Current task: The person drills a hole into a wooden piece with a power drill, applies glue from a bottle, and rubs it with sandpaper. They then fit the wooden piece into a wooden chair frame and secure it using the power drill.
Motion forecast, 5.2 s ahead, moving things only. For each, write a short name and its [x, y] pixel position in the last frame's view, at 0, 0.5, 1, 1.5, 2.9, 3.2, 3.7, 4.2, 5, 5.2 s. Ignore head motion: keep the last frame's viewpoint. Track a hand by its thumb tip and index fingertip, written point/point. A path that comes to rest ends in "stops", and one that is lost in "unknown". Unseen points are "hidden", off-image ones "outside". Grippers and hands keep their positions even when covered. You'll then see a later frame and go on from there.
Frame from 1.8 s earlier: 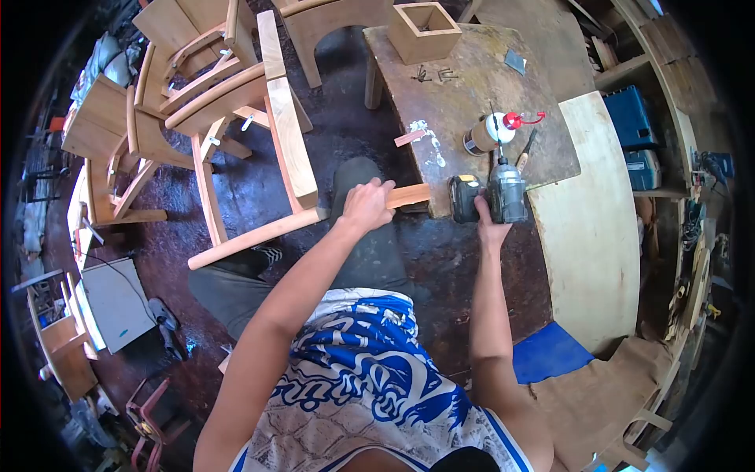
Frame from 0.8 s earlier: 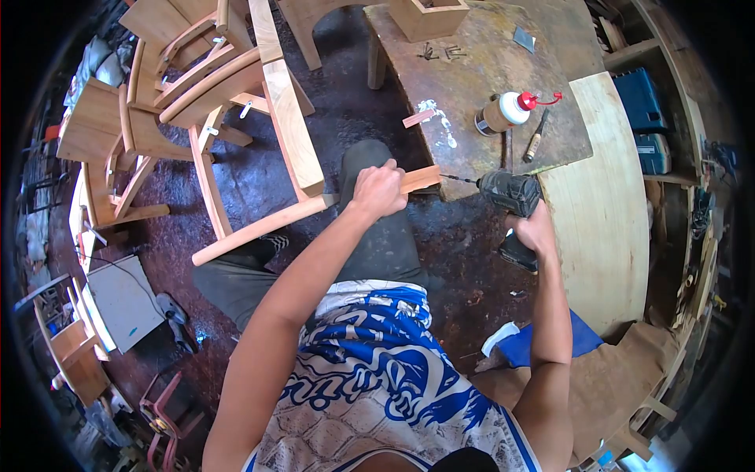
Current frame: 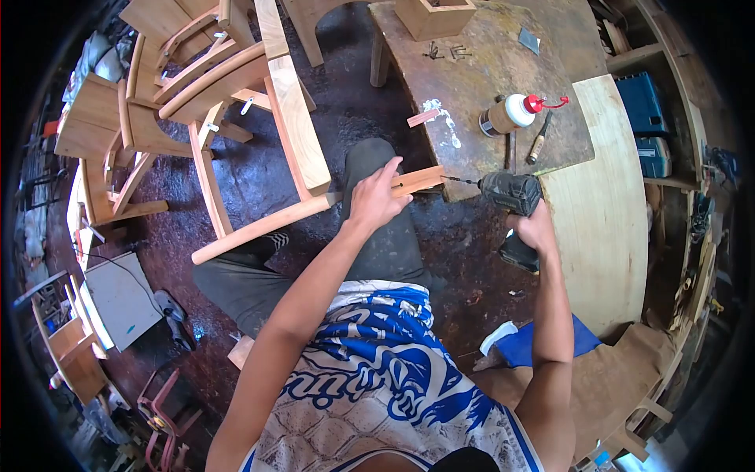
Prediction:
cordless power drill: [514, 208] [512, 198] [507, 188] [507, 187] [497, 179] stops
right hand: [511, 222]/[509, 198] [510, 210]/[506, 186] [510, 199]/[502, 179] [514, 194]/[503, 179] [509, 193]/[509, 182] [507, 193]/[508, 180] [505, 192]/[508, 176] [495, 199]/[509, 179] [490, 195]/[496, 179] [488, 197]/[493, 180]

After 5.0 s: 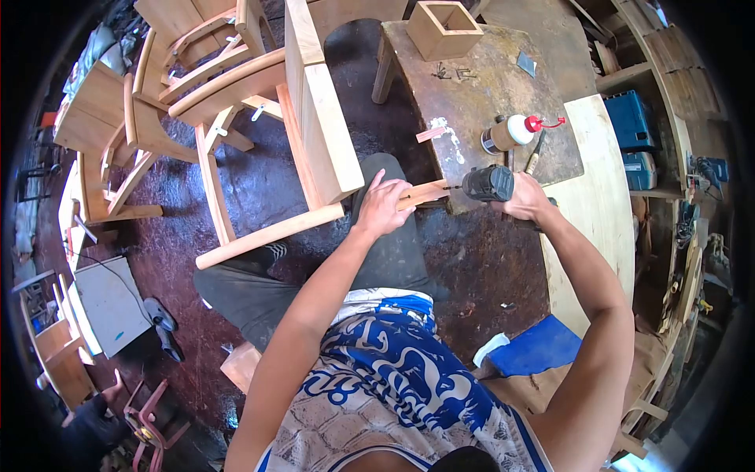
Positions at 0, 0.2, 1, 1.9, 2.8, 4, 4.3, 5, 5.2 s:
wooden brace block with metal tab: [421, 194] [422, 194] [422, 192] [428, 201] [428, 203] [427, 202] [428, 203] [409, 211] [413, 221]
cordless power drill: [494, 186] [496, 191] [527, 197] [521, 232] [513, 223] [512, 216] [534, 214] [517, 191] [515, 190]
left hand: [412, 209]/[409, 190] [412, 209]/[409, 189] [414, 205]/[407, 188] [420, 214]/[414, 193] [421, 217]/[417, 194] [416, 218]/[414, 195] [419, 215]/[415, 194] [378, 225]/[394, 213] [388, 242]/[400, 219]
right hand: [495, 206]/[500, 192] [494, 208]/[498, 193] [515, 207]/[516, 184] [503, 234]/[503, 216] [498, 228]/[500, 214] [498, 225]/[499, 206] [517, 220]/[519, 203] [500, 199]/[508, 187] [527, 193]/[528, 178]

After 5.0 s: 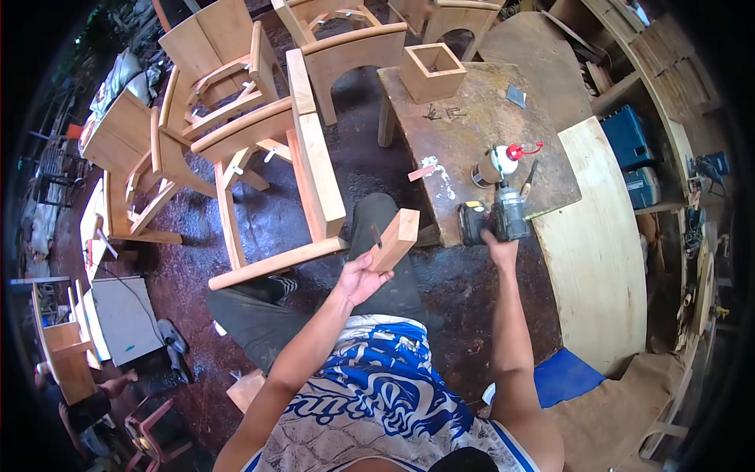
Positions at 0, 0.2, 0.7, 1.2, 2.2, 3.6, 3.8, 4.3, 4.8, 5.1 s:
wooden brace block with metal tab: [395, 242] [396, 250] [390, 253] [390, 265] [335, 275] [333, 311] [329, 317] [337, 318] [344, 318] [349, 311]
wood glue bottle with red cap: [494, 166] [494, 166] [503, 162] [653, 155] [667, 135] [369, 245] [371, 245] [386, 240] [405, 229] [405, 257]
left hand: [366, 254]/[383, 244] [372, 268]/[387, 250] [372, 272]/[374, 253] [380, 299]/[393, 267] [325, 305]/[352, 275] [321, 347]/[345, 321] [318, 350]/[342, 335] [322, 349]/[348, 338] [326, 351]/[355, 335] [329, 347]/[363, 319]
right hand: [485, 228]/[492, 215] [515, 221]/[515, 206] [495, 166]/[501, 153] [657, 199]/[672, 152] [702, 230]/[688, 144] [403, 249]/[374, 185] [406, 251]/[376, 185] [419, 245]/[394, 174] [440, 233]/[415, 166] [448, 298]/[441, 172]

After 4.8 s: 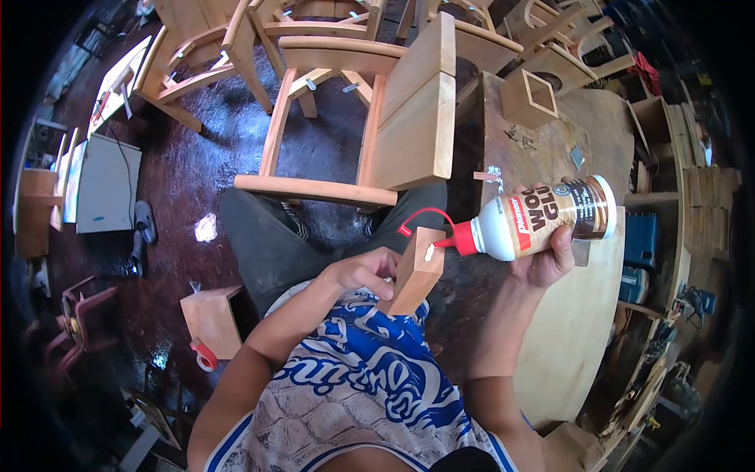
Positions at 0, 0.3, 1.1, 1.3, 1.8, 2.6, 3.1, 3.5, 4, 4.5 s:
wooden brace block with metal tab: [414, 271] [418, 267] [394, 181] [381, 174] [341, 166] [330, 152] [326, 161] [326, 160] [332, 165] [326, 174]
wood glue bottle with red cap: [539, 218] [559, 239] [547, 220] [541, 207] [497, 226] [537, 169] [546, 166] stops
left hand: [386, 298]/[412, 292] [387, 295]/[423, 279] [362, 184]/[412, 167] [348, 177]/[400, 159] [309, 165]/[353, 146] [299, 150]/[342, 129] [301, 163]/[334, 143] [300, 161]/[334, 141] [309, 169]/[341, 148] [304, 183]/[337, 159]
right hand: [569, 235]/[558, 178] [574, 281]/[593, 196] [573, 260]/[585, 174] [564, 251]/[577, 159] [554, 263]/[562, 202] [556, 180]/[541, 156] [550, 174]/[544, 157] [528, 182]/[518, 167] [482, 180]/[466, 181] [497, 189]/[491, 195]

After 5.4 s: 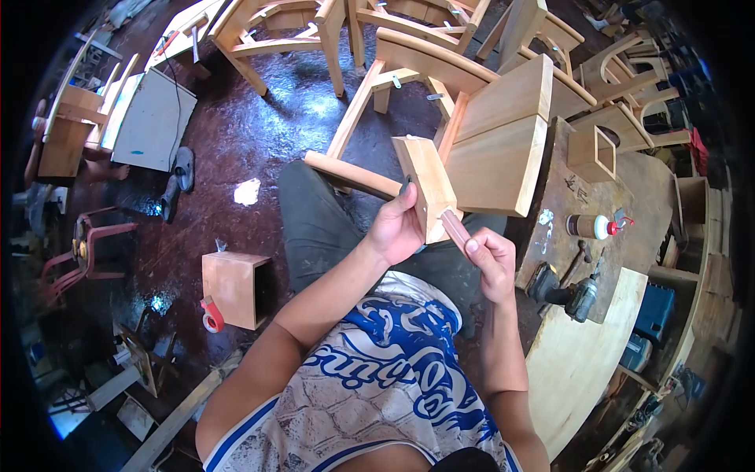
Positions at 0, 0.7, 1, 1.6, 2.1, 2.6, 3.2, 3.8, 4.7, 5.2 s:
wooden brace block with metal tab: [426, 188] [435, 202] [430, 200] [426, 221] [430, 241] [432, 242] [433, 251] [388, 202] [322, 210] [318, 227]
small flat reddish strip: [458, 232] [460, 240] [454, 242] [486, 219] [468, 220] [466, 234] [479, 248] [520, 241] [547, 236] [541, 229]
left hand: [403, 185]/[437, 176] [411, 194]/[443, 191] [406, 193]/[441, 190] [397, 236]/[437, 218] [409, 274]/[434, 248] [415, 274]/[434, 248] [407, 280]/[424, 266] [375, 230]/[392, 209] [311, 229]/[325, 193] [309, 247]/[324, 216]
right hand: [468, 242]/[467, 258] [477, 242]/[484, 255] [472, 247]/[479, 258] [503, 230]/[505, 246] [488, 222]/[493, 243] [481, 234]/[486, 252] [488, 253]/[494, 266] [554, 236]/[543, 233] [535, 232]/[532, 234] [510, 237]/[501, 238]

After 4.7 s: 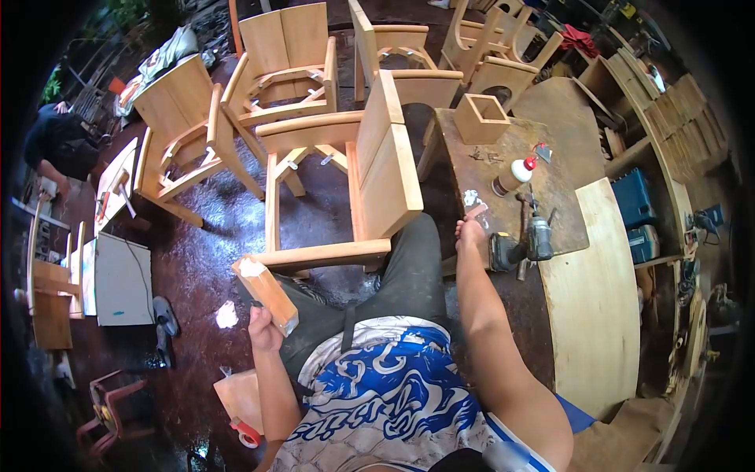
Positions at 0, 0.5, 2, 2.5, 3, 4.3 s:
wooden brace block with metal tab: [267, 294] [272, 308] [322, 210] [332, 231] [332, 234] [339, 235]
left hand: [263, 310]/[265, 280] [271, 326]/[275, 299] [325, 215]/[315, 208] [330, 236]/[329, 233] [330, 239]/[331, 238] [336, 240]/[336, 240]
right hand: [466, 216]/[464, 218] [445, 233]/[438, 240] [393, 183]/[396, 147] [385, 178]/[406, 153] [384, 174]/[417, 151] [378, 175]/[410, 150]

